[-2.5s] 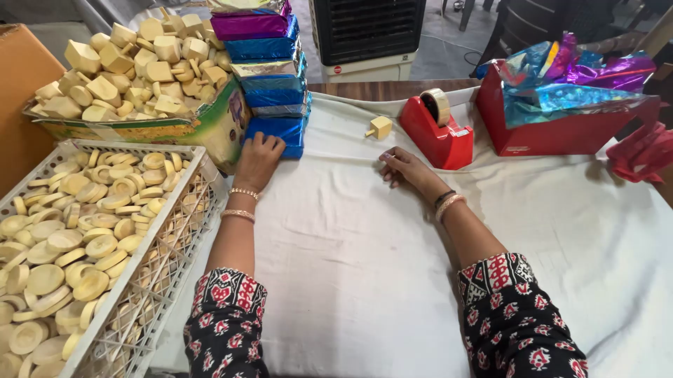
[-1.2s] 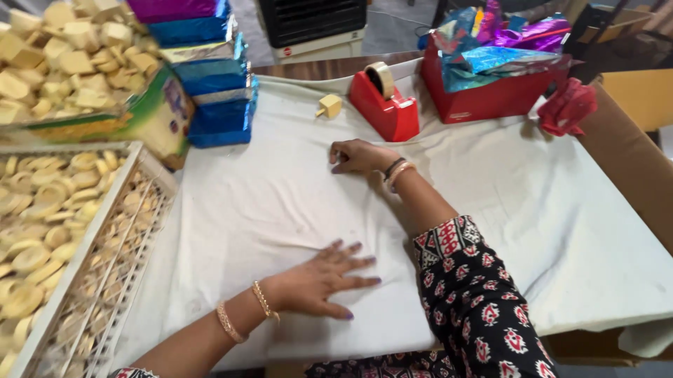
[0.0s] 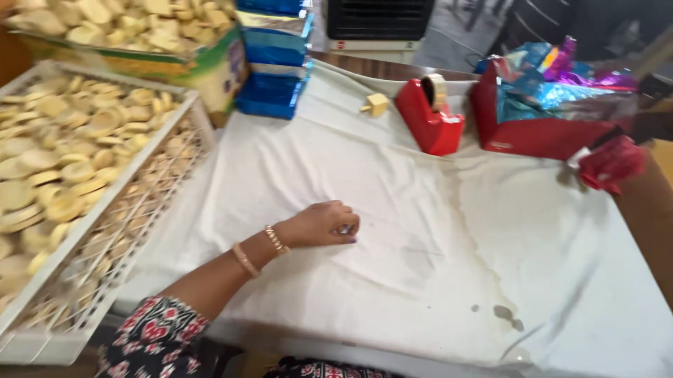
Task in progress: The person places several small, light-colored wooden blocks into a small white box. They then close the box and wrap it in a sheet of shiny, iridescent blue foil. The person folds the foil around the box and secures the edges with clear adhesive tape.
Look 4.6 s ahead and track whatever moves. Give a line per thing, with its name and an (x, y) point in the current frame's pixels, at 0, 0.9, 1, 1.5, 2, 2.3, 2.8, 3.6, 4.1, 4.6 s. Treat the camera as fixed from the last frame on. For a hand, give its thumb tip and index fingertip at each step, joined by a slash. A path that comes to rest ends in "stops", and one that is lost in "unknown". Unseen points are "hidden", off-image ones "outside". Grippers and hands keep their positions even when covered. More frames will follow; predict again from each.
red and orange box lid: hidden hidden hidden (420, 151) (398, 156) (420, 158) (411, 176) (395, 147) (392, 200) (375, 192)
small white box base: hidden hidden hidden hidden (388, 156) (386, 153) (377, 162) (392, 178) (391, 172) (390, 171)
left hand: (354, 243)/(347, 235) (372, 219)/(371, 210) (376, 208)/(376, 200) (383, 174)/(397, 161) (384, 161)/(395, 143) (372, 160)/(385, 139) (365, 147)/(357, 128) (378, 157)/(371, 146) (384, 198)/(376, 169) (207, 2)/outside

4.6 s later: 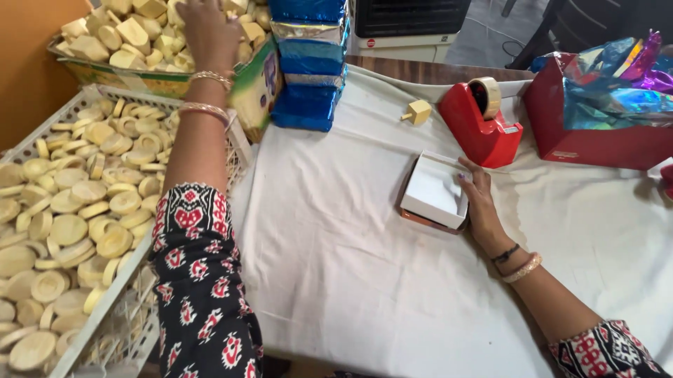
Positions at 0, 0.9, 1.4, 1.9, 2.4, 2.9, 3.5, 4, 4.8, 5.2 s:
left hand: (235, 17)/(219, 2) (231, 35)/(212, 15) unknown
right hand: (464, 180)/(460, 161) (459, 181)/(454, 164) (466, 183)/(458, 167) (468, 182)/(458, 169) (466, 182)/(456, 171) (471, 182)/(460, 171) (473, 185)/(462, 174) stops

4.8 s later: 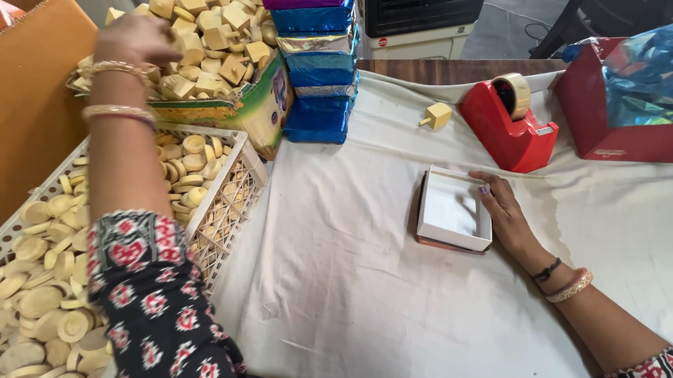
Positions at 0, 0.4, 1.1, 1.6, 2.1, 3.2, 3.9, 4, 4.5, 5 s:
wooden block with peg: hidden hidden (442, 158) (448, 186) (452, 189) (442, 193) stops
left hand: (178, 60)/(168, 40) (191, 28)/(181, 19) (449, 161)/(437, 135) (451, 183)/(440, 173) (450, 200)/(466, 179) (256, 40)/(259, 45) (255, 21)/(250, 25) (248, 19)/(242, 18) (167, 46)/(155, 46) (224, 84)/(230, 57)
right hand: (483, 188)/(472, 176) (483, 189)/(473, 178) (494, 184)/(488, 172) (466, 198)/(469, 180) (469, 195)/(468, 178) (473, 199)/(470, 185) (474, 202)/(471, 189) (473, 203)/(471, 189) (472, 200)/(470, 188) (481, 199)/(476, 189)

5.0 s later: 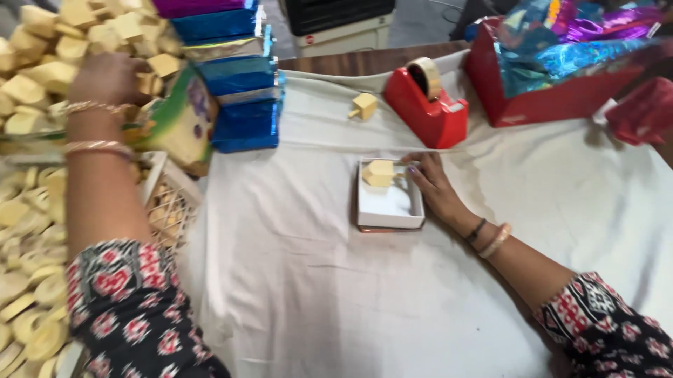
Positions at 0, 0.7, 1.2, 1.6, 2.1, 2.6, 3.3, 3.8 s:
wooden block with peg: hidden (365, 169) (397, 196) (397, 208) stops
left hand: (144, 99)/(145, 70) (370, 189)/(368, 155) (392, 205)/(387, 186) (390, 226)/(395, 198) (379, 198)/(384, 171) (94, 53)/(94, 47) (121, 47)/(123, 36) (137, 54)/(133, 51)

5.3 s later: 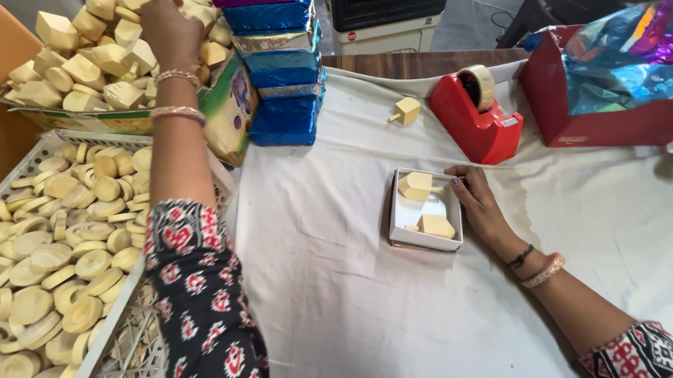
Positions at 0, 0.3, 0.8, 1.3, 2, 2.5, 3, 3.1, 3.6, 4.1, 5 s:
small white box base: (426, 209) (426, 209) (426, 209) (426, 209) (426, 209) (426, 209) (426, 209) (426, 209) (426, 209) (426, 209) (442, 214)
round wooden piece: (197, 15) (289, 36) (437, 187) (431, 187) (421, 196) (408, 197) (399, 210) (399, 210) (398, 213) (397, 214) (412, 208)
thin wooden stick: hidden hidden hidden (447, 174) (445, 175) (457, 177) (467, 182) (465, 184) hidden hidden hidden
left hand: (187, 16)/(180, 8) (294, 42)/(285, 12) (438, 199)/(453, 178) (431, 204)/(444, 170) (429, 217)/(444, 171) (414, 216)/(428, 174) (400, 224)/(406, 200) (402, 223)/(406, 200) (404, 228)/(407, 195) (374, 177)/(381, 169) (395, 186)/(403, 176)
right hand: (456, 181)/(448, 176) (458, 178)/(452, 174) (449, 182)/(436, 164) (438, 197)/(437, 165) (429, 205)/(443, 168) (459, 175)/(457, 167) (452, 180)/(453, 177) (450, 181)/(451, 178) (443, 193)/(445, 180) (457, 195)/(446, 176) (474, 183)/(460, 165)

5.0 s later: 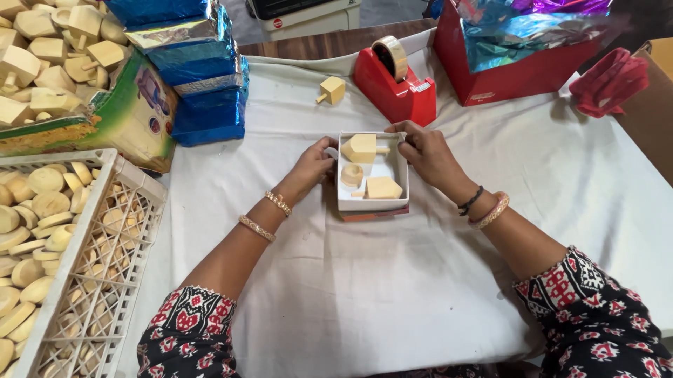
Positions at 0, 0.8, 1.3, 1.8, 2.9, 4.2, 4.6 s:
red and orange box lid: (370, 210) (319, 121) (370, 140) (369, 162) (370, 171) (385, 172) (385, 172)
small white box base: (372, 171) (368, 172) (379, 183) (379, 183) hidden hidden hidden
left hand: (337, 160)/(344, 149) (280, 111)/(285, 98) (343, 149)/(350, 137) (337, 190)/(350, 161) (359, 219)/(381, 193) (510, 22)/outside (486, 72)/(512, 42)
right hand: (404, 144)/(390, 129) (400, 147)/(387, 135) (390, 150)/(391, 131) (390, 162)/(384, 132) (399, 189)/(377, 142) (519, 64)/(531, 51) (505, 6)/outside

